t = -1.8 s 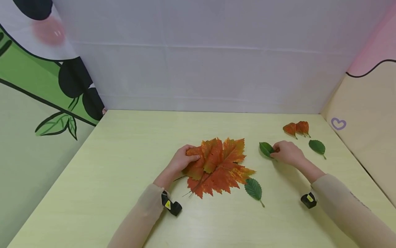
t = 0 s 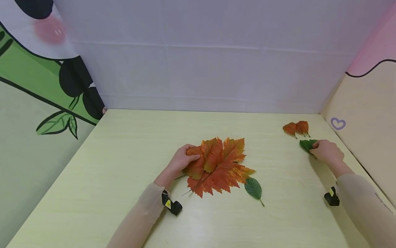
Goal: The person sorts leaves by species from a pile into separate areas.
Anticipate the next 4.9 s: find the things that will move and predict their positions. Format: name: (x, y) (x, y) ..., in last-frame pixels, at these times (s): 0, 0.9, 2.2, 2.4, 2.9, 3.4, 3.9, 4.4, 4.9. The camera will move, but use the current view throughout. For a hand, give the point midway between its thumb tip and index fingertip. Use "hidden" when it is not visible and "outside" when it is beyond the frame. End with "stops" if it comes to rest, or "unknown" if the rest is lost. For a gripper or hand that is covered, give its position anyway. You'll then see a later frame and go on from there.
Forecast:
small green leaf: (253, 188) (253, 188) (264, 184) (270, 181) (282, 164) (298, 151) (297, 148) (297, 148) hidden
right hand: (305, 149) (265, 165) (256, 178) (261, 175) (273, 158) (289, 144) (292, 144) (292, 144) (271, 144)

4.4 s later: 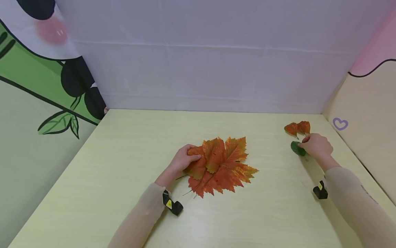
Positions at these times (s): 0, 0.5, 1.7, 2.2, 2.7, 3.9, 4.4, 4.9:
large orange maple leaf: (206, 158) (206, 158) (205, 157) (198, 151) (192, 144) (171, 132) (163, 129) (152, 129)
left hand: (195, 152) (195, 152) (194, 152) (189, 147) (179, 139) (153, 129) (146, 127) (134, 123)
right hand: (293, 145) (273, 145) (236, 150) (239, 148) (242, 148) (239, 150) stops

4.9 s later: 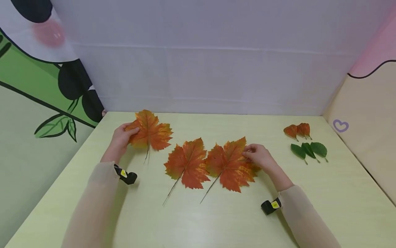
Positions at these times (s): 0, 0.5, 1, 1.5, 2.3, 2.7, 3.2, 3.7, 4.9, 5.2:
large orange maple leaf: (187, 164) (187, 164) (187, 164) (187, 164) (187, 164) (187, 164) (189, 163) (190, 162) (185, 150) (184, 143)
left hand: (132, 125) (127, 126) (124, 129) (124, 126) (122, 127) (148, 136) (172, 161) (175, 162) (168, 145) (168, 140)

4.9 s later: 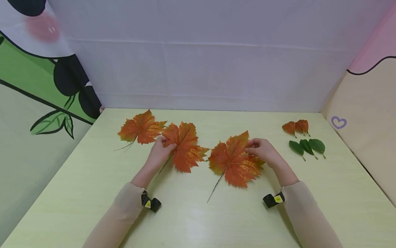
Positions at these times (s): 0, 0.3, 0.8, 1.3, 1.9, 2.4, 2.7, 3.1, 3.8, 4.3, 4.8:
large orange maple leaf: (184, 147) (182, 139) (180, 128) (186, 131) stops
large orange maple leaf: (235, 160) (234, 160) (234, 160) (235, 160) (236, 160) (241, 156) (248, 151) (250, 151) (245, 143) (237, 136) (232, 133)
small green leaf: hidden hidden hidden hidden hidden (216, 157) (216, 157) (218, 158) (206, 163) stops
left hand: (167, 142) (166, 137) (167, 131) (168, 131) (166, 131) (188, 138) (205, 150) (208, 160) (196, 164) stops
right hand: (240, 148) (240, 148) (240, 148) (240, 148) (240, 147) (246, 144) (253, 139) (255, 139) (246, 132) (237, 123) (233, 121)

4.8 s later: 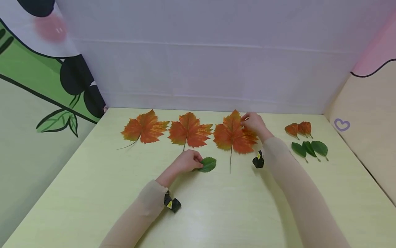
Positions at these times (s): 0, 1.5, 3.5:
small green leaf: (207, 165) (214, 163) (278, 149)
left hand: (197, 164) (205, 163) (270, 157)
right hand: (235, 122) (257, 123) (315, 147)

